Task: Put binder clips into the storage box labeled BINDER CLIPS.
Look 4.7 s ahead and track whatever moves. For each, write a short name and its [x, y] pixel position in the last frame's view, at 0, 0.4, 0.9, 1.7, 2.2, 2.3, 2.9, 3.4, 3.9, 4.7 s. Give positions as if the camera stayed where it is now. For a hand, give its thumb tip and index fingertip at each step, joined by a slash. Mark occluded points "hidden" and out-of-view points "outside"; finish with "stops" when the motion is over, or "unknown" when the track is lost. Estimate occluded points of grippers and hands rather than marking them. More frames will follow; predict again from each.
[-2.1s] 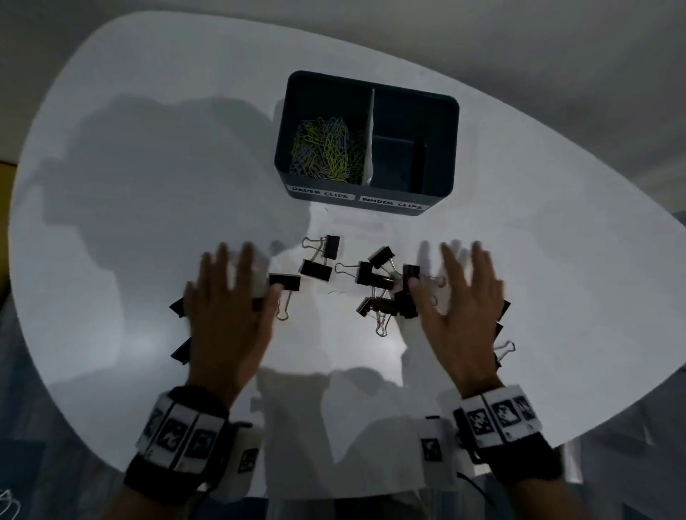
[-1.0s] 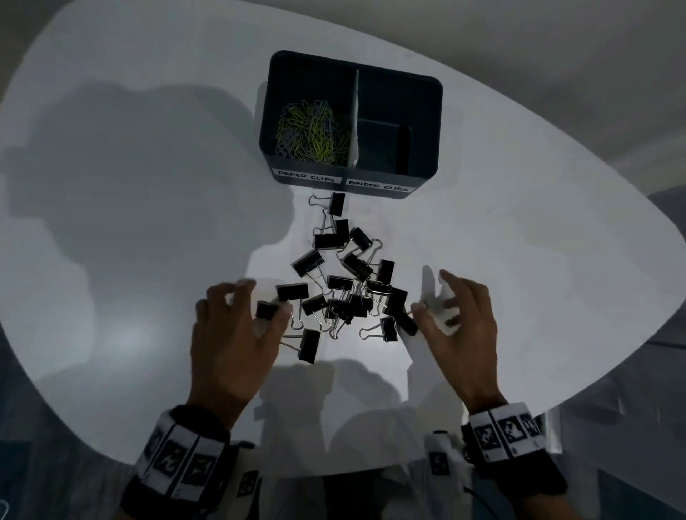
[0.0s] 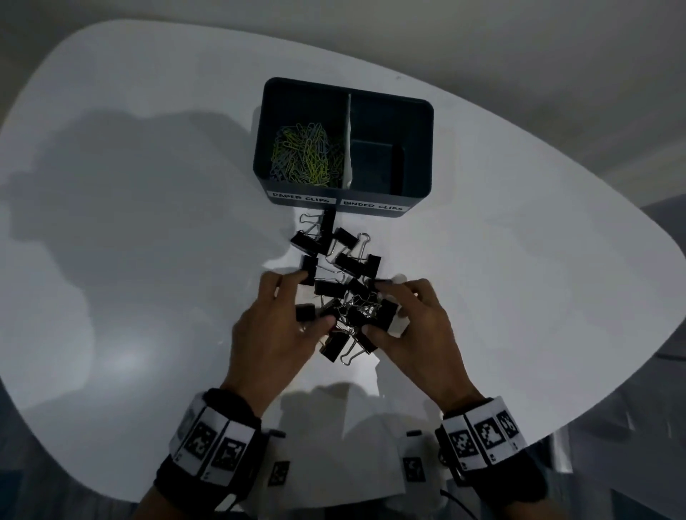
black binder clip: [327, 222] [339, 229] hidden hidden hidden hidden hidden hidden hidden hidden
bunch of black binder clips: [381, 315] [370, 322] [380, 288] [406, 134] hidden hidden hidden hidden hidden hidden
black binder clip: hidden hidden hidden hidden [354, 276] [354, 276] [349, 270] [352, 198] hidden hidden
black binder clip: hidden hidden hidden hidden [380, 286] [380, 286] [375, 278] [433, 235] [418, 169] hidden
bunch of black binder clips: hidden hidden hidden hidden hidden hidden hidden [387, 249] [387, 249] [370, 262]
left hand: [334, 319]/[312, 273] [357, 279]/[348, 236] [330, 272]/[342, 261] [374, 157]/[385, 109] [333, 292]/[301, 246] [343, 320]/[308, 247] [347, 279]/[345, 258] [364, 204]/[363, 194] [347, 194]/[350, 196] [360, 272]/[350, 245]
right hand: [365, 329]/[375, 281] [360, 351]/[368, 287] [374, 300]/[371, 275] [386, 164]/[409, 119] [403, 293]/[419, 253] [374, 313]/[399, 254] [366, 294]/[366, 269] [409, 231]/[415, 220] [416, 185]/[422, 166] [358, 292]/[361, 249]

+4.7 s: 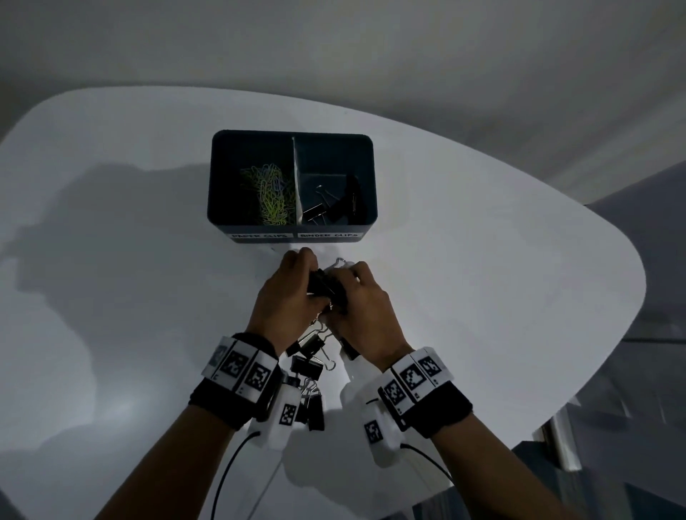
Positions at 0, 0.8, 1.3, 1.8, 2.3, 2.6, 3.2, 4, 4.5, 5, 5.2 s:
black binder clip: [316, 413] [316, 413] [316, 413] [316, 413] [316, 413] [316, 413] [316, 413] [315, 397] [309, 344] hidden hidden
bunch of black binder clips: [332, 288] [357, 184] hidden hidden hidden hidden hidden hidden hidden hidden hidden
black binder clip: [257, 386] [257, 386] [257, 386] [283, 353] [290, 328] [284, 320] hidden hidden hidden hidden hidden
bunch of black binder clips: hidden hidden [345, 336] [338, 330] [327, 327] [330, 329] [329, 250] hidden hidden hidden hidden
bunch of black binder clips: [290, 397] [290, 397] [290, 397] [290, 397] [290, 397] [290, 397] [290, 397] [303, 385] [290, 335] [293, 304] [289, 299]
black binder clip: hidden [318, 294] [318, 294] [318, 294] [318, 294] [318, 294] [328, 291] [335, 288] [316, 290] [325, 299] [338, 293]
left hand: [325, 298]/[312, 273] [313, 178]/[301, 140] [285, 404]/[257, 329] [294, 365]/[283, 310] [291, 343]/[301, 310] [292, 334]/[292, 314] [305, 171]/[299, 157] [316, 428]/[301, 346] [313, 366]/[281, 278] [302, 316]/[294, 298] [296, 303]/[291, 303]
right hand: [326, 318]/[325, 276] [350, 199]/[354, 180] [350, 317]/[362, 290] [334, 352]/[328, 304] [334, 341]/[332, 317] [327, 344]/[323, 311] [345, 247]/[349, 235] [343, 299]/[350, 266] [325, 340]/[322, 272] [333, 304]/[332, 297] [338, 303]/[337, 277]

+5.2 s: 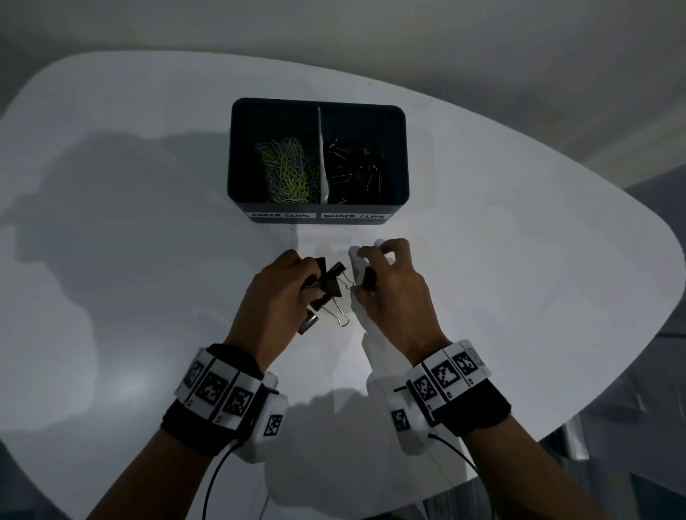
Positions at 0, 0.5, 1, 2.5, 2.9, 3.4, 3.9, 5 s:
bunch of black binder clips: [315, 283] [326, 175] hidden hidden hidden hidden hidden hidden
black binder clip: [368, 279] [387, 235] [370, 186] hidden hidden hidden hidden hidden
black binder clip: hidden [323, 294] [323, 294] [336, 290] [368, 285] hidden hidden hidden
black binder clip: hidden hidden [300, 320] [287, 290] [334, 166] hidden hidden hidden
black binder clip: hidden [319, 272] [319, 272] [319, 272] [319, 272] [319, 272] [321, 272] [387, 143]
left hand: [317, 287]/[312, 288] [351, 172]/[344, 174] [319, 240]/[323, 230] [302, 292]/[302, 290] [360, 173]/[354, 165] [308, 257]/[315, 259] [317, 319]/[307, 283] [314, 181]/[322, 192]
right hand: [361, 289]/[360, 262] [370, 239]/[386, 228] [367, 203]/[365, 192] [336, 304]/[333, 294] [374, 290]/[377, 284] [379, 142]/[392, 118] [325, 311]/[307, 272] [359, 174]/[373, 126]

